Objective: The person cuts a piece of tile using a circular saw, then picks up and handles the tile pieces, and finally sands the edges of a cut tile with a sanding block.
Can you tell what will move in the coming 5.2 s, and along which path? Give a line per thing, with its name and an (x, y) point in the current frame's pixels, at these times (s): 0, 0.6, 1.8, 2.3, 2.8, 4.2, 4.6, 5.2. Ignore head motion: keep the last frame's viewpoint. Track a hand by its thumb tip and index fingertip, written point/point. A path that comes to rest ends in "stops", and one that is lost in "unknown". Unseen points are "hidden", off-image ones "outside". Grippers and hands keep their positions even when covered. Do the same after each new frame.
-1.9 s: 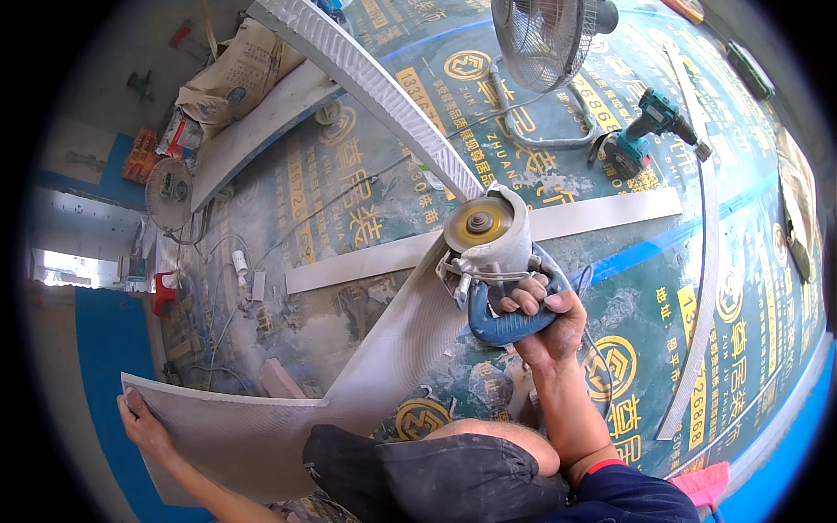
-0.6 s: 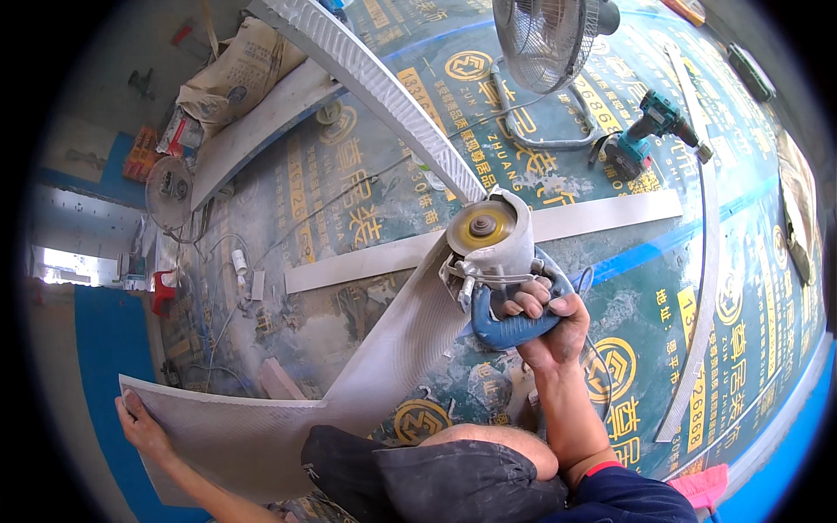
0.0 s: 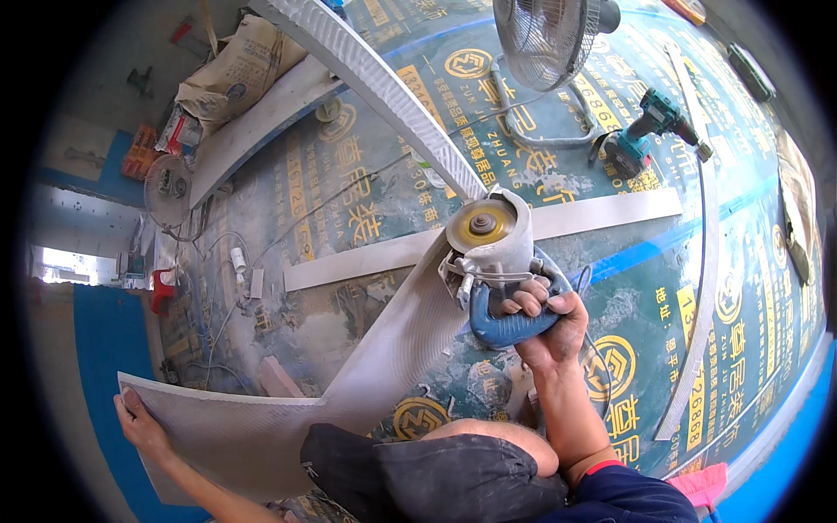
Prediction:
circular saw with blue handle: (505, 268) (505, 269) (503, 268) (504, 268) (501, 268) (536, 294) (635, 274) (680, 296)
large grey tile with rectangular cutout: (313, 417) hidden (315, 417) (315, 417) (316, 418) (316, 400) (321, 408) (328, 421)
right hand: (559, 303)/(552, 285) (561, 304)/(551, 281) (561, 303)/(553, 285) (563, 303)/(552, 280) (563, 303)/(554, 284) (582, 316)/(573, 304) (670, 276)/(667, 286) (709, 306)/(704, 305)

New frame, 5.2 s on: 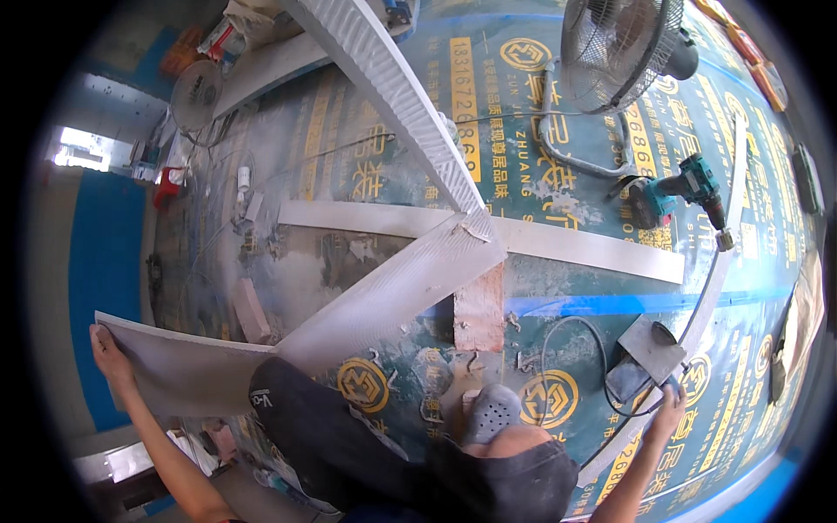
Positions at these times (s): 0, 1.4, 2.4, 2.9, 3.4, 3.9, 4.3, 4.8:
circular saw with blue handle: (646, 362) hidden hidden (636, 388) stops
large grey tile with rectangular cutout: (281, 353) (228, 386) (221, 453) (239, 467) (275, 478) (263, 471) (287, 476) (255, 496)
left hand: (99, 326)/(93, 323) (112, 336)/(114, 355) (161, 507)/(147, 483) (179, 505)/(192, 502) (211, 520)/(221, 513) (186, 499)/(206, 504) (237, 481)/(247, 491) outside
right hand: (670, 384)/(666, 380) (540, 166)/(530, 164) (270, 377)/(301, 425) (319, 441)/(353, 459) (341, 457)/(379, 481) (351, 456)/(392, 477) (352, 453)/(402, 473) (198, 409)/(225, 404)

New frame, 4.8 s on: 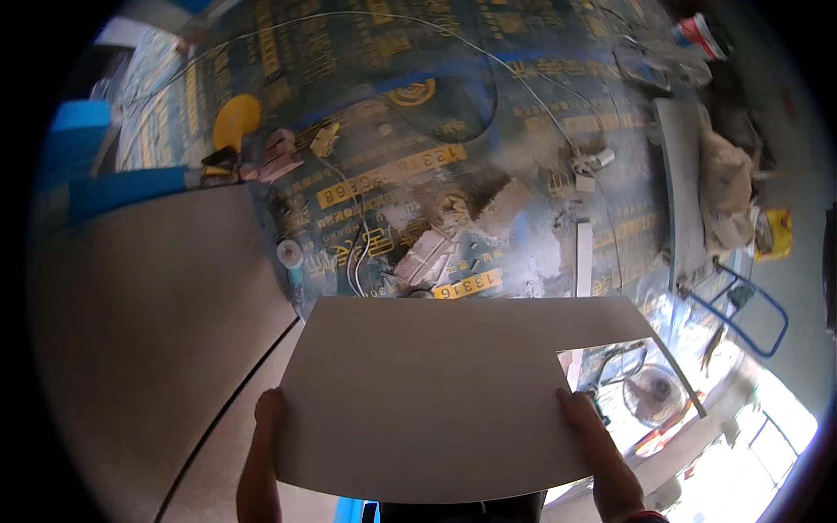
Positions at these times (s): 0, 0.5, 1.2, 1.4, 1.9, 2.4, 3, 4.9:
large grey tile with rectangular cutout: (445, 390) (540, 364) (550, 358) (538, 350) (531, 351) (528, 331) (516, 311) (498, 307)
left hand: (279, 398)/(277, 400) (443, 486)/(445, 486) (580, 442)/(580, 441) (567, 440)/(567, 439) (561, 434)/(564, 432) (614, 395)/(616, 397) (592, 310)/(588, 295) (672, 223)/(668, 216)
right hand: (559, 390)/(566, 396) (591, 297)/(611, 289) (514, 307)/(526, 280) (498, 319)/(505, 291) (501, 313)/(512, 287) (555, 283)/(562, 262) (567, 246)/(562, 233) (612, 240)/(612, 238)

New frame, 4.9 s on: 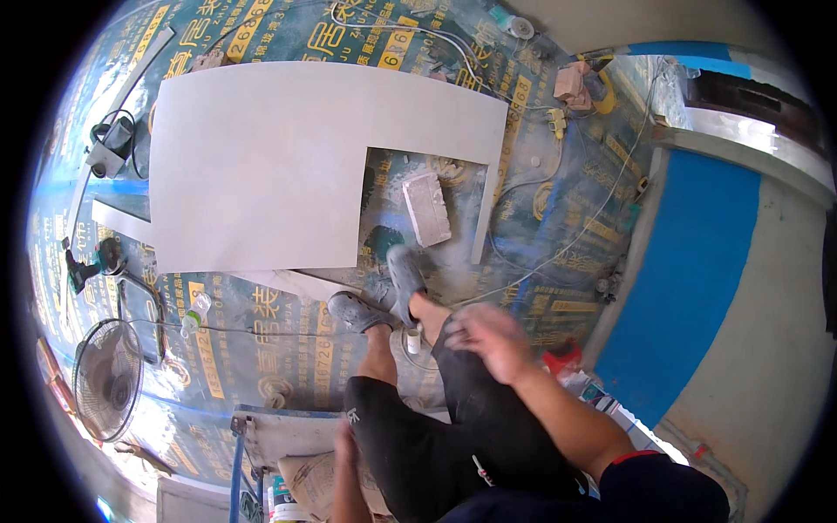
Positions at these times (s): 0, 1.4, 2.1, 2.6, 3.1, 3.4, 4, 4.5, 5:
dusty pink brick: (426, 209) (426, 209) (426, 209) (426, 209) (418, 192) (413, 199) (378, 247) (360, 255) (371, 263)
left hand: (350, 417)/(355, 413) (572, 389)/(572, 389) (540, 314)/(542, 318) (433, 216)/(400, 223) (429, 208)/(393, 202) (424, 213)/(387, 212) (385, 235)/(364, 271) (361, 237)/(343, 266) (391, 269)/(375, 292)
right hand: (472, 317)/(460, 319) (644, 243)/(642, 247) (604, 155)/(604, 157) (504, 130)/(497, 139) (479, 128)/(473, 137) (479, 127)/(473, 133) (480, 122)/(474, 131) (486, 137)/(482, 148) (536, 74)/(533, 75)

